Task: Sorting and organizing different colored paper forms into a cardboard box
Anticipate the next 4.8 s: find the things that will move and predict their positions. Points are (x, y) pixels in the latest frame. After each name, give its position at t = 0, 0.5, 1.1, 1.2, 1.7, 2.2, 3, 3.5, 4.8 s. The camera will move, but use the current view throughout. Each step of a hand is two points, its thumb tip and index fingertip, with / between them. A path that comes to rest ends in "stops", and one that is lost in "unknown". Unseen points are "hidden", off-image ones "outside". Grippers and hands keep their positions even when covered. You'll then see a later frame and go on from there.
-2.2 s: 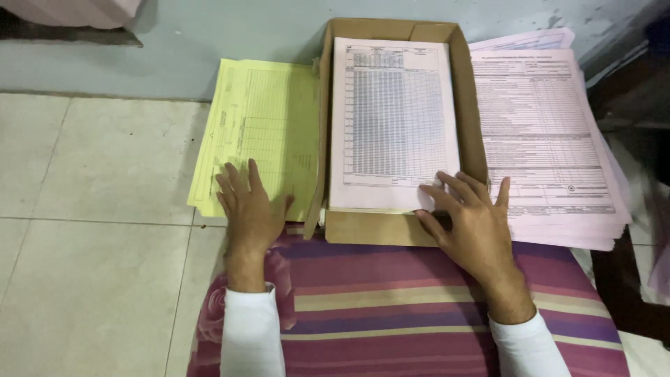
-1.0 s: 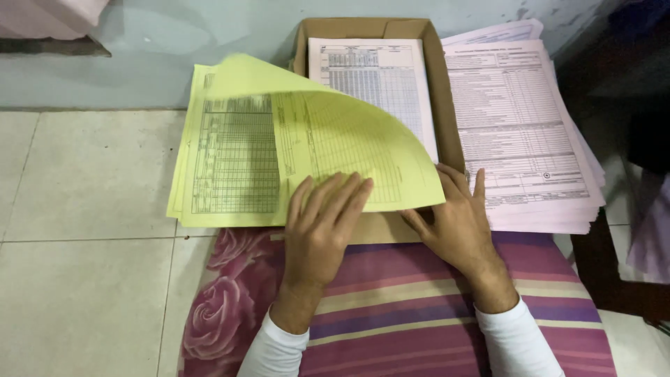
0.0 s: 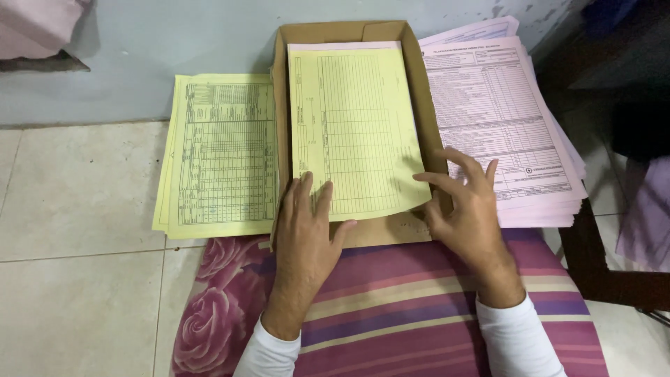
pink checklist form: (490, 119) (490, 119) (490, 119) (490, 119) (475, 130) (423, 129) (330, 126) (325, 129) hidden
pale yellow dense grid form: (226, 154) (226, 154) (226, 154) (226, 154) (226, 154) (212, 155) (208, 145) (201, 147) (334, 140)
left hand: (356, 220)/(328, 185) (348, 214)/(325, 177) (345, 213)/(324, 176) (346, 210)/(326, 172) (251, 208)/(207, 177) (237, 217)/(216, 181) (223, 203)/(224, 195) (214, 212)/(224, 205) (331, 227)/(304, 183)
right hand: (437, 199)/(420, 177) (457, 205)/(470, 155) (465, 207)/(476, 158) (457, 211)/(472, 158) (467, 202)/(466, 168) unknown

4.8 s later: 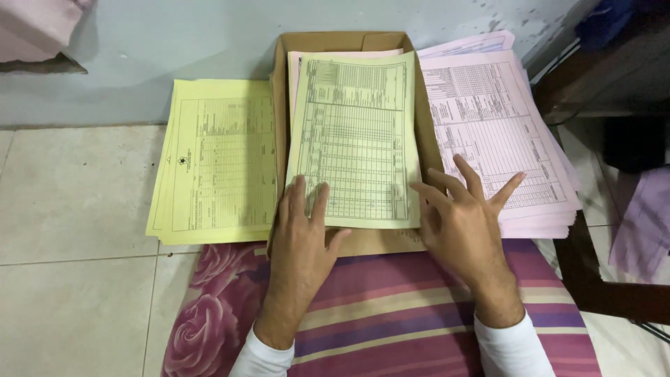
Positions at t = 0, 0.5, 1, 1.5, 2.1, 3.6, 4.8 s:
pink landscape table form: (494, 136) (494, 136) (494, 136) (494, 136) (494, 136) (393, 139) (360, 131)
left hand: (350, 229)/(324, 183) (337, 227)/(322, 187) (332, 223)/(321, 189) (332, 226)/(318, 191) (339, 224)/(321, 190) (354, 226)/(316, 158) (335, 220)/(328, 194)
right hand: (429, 213)/(414, 191) (397, 235)/(407, 179) (394, 226)/(409, 172) (393, 224)/(404, 179) (460, 212)/(477, 161) (370, 217)/(362, 206) (397, 222)/(401, 191)

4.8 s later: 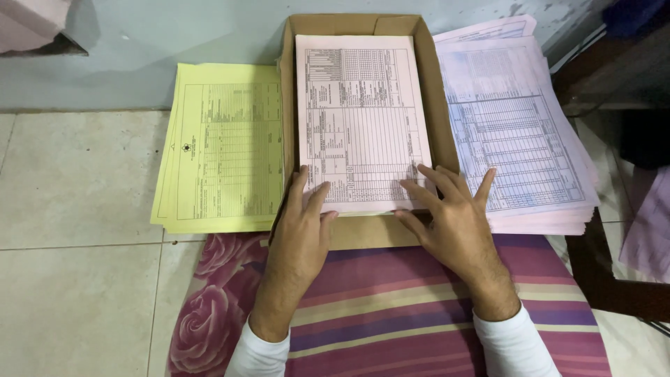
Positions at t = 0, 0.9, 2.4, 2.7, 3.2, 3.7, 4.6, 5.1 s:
yellow form with black emblem: (225, 147) (225, 147) (352, 169) (373, 123) (367, 120) stops
left hand: (334, 213)/(327, 186) (282, 200)/(225, 162) (382, 227)/(394, 216) (339, 207)/(347, 186) (359, 220)/(332, 175) (340, 219)/(322, 190) (327, 218)/(321, 189) (332, 221)/(323, 194)
right hand: (397, 215)/(402, 184) (394, 211)/(395, 187) (418, 240)/(427, 202) (433, 194)/(428, 185) (427, 199)/(419, 177) (403, 216)/(417, 176) (409, 213)/(418, 179) (471, 208)/(485, 154)

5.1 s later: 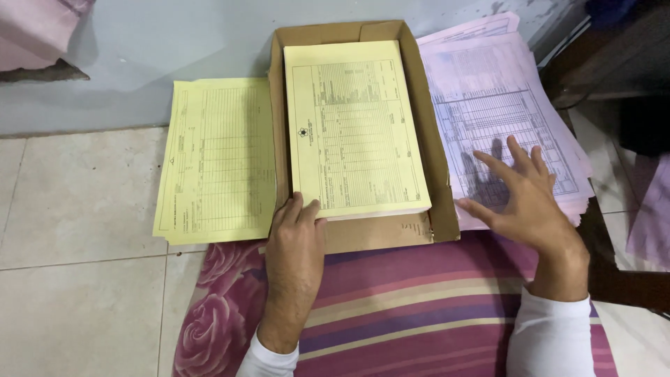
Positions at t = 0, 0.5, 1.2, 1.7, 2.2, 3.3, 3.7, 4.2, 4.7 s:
lilac form with blue table: (497, 126) (497, 126) (509, 119) (388, 136) (371, 134) (338, 138) stops
yellow lined form: (222, 159) (222, 159) (222, 159) (222, 159) (222, 159) (222, 159) (222, 159) (202, 160) (288, 138)
left hand: (326, 227)/(316, 201) (327, 227)/(316, 202) (330, 227)/(317, 204) (342, 233)/(318, 173) (337, 230)/(326, 211) (255, 202)/(251, 179) (275, 222)/(228, 183) (164, 232)/(166, 190) (314, 200)/(316, 186)
right hand: (462, 208)/(473, 155) (464, 214)/(476, 157) (572, 151)/(563, 135) (371, 219)/(360, 189) (387, 231)/(386, 189) (394, 218)/(397, 191) (392, 222)/(396, 189) stops

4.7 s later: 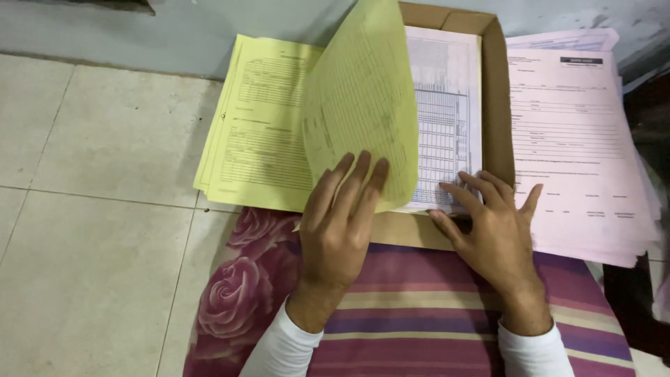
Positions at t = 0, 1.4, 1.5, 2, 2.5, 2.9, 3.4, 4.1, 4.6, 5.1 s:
yellow lined form: (361, 110) (420, 120) (421, 119) (418, 118) (418, 118) (418, 118) (418, 118) (418, 118) hidden hidden
pink form with black title bar: (571, 147) (571, 147) (571, 147) (571, 147) (571, 147) (574, 136) (582, 143) (447, 140) (422, 130) (420, 120)
left hand: (372, 178)/(380, 164) (395, 213)/(388, 168) (395, 210)/(389, 169) (386, 206)/(385, 175) (387, 207)/(385, 179) (386, 206)/(384, 179) (386, 206)/(385, 175) (394, 225)/(386, 165) (400, 222)/(394, 179) (393, 213)/(388, 178)
right hand: (432, 218)/(446, 190) (442, 223)/(475, 178) (440, 225)/(471, 177) (488, 204)/(499, 169) (510, 222)/(528, 173) (601, 225)/(597, 173) (600, 173)/(612, 173) (405, 243)/(418, 190) (430, 238)/(446, 182) (441, 225)/(451, 180)

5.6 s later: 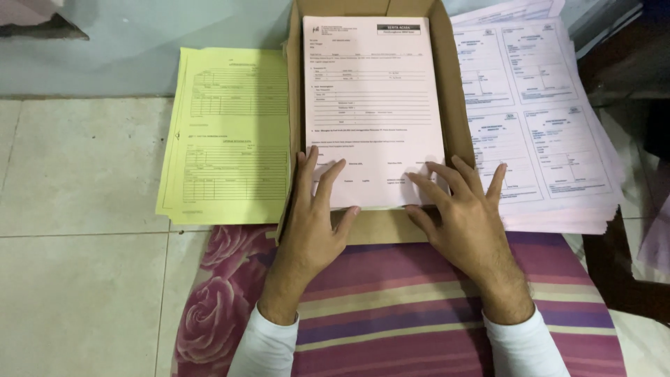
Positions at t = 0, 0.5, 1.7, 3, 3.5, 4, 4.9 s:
yellow form with two tables: (233, 134) (233, 134) (209, 127) (386, 125) (380, 120) stops
left hand: (356, 207)/(343, 162) (364, 215)/(352, 164) (179, 194)/(191, 164) (374, 224)/(358, 177) (374, 217)/(349, 180) (368, 214)/(347, 181) (367, 213)/(346, 179)
right hand: (408, 211)/(410, 176) (408, 210)/(409, 185) (400, 215)/(404, 184) (456, 198)/(449, 178) (444, 210)/(439, 184) (421, 217)/(438, 184) (486, 191)/(492, 166)

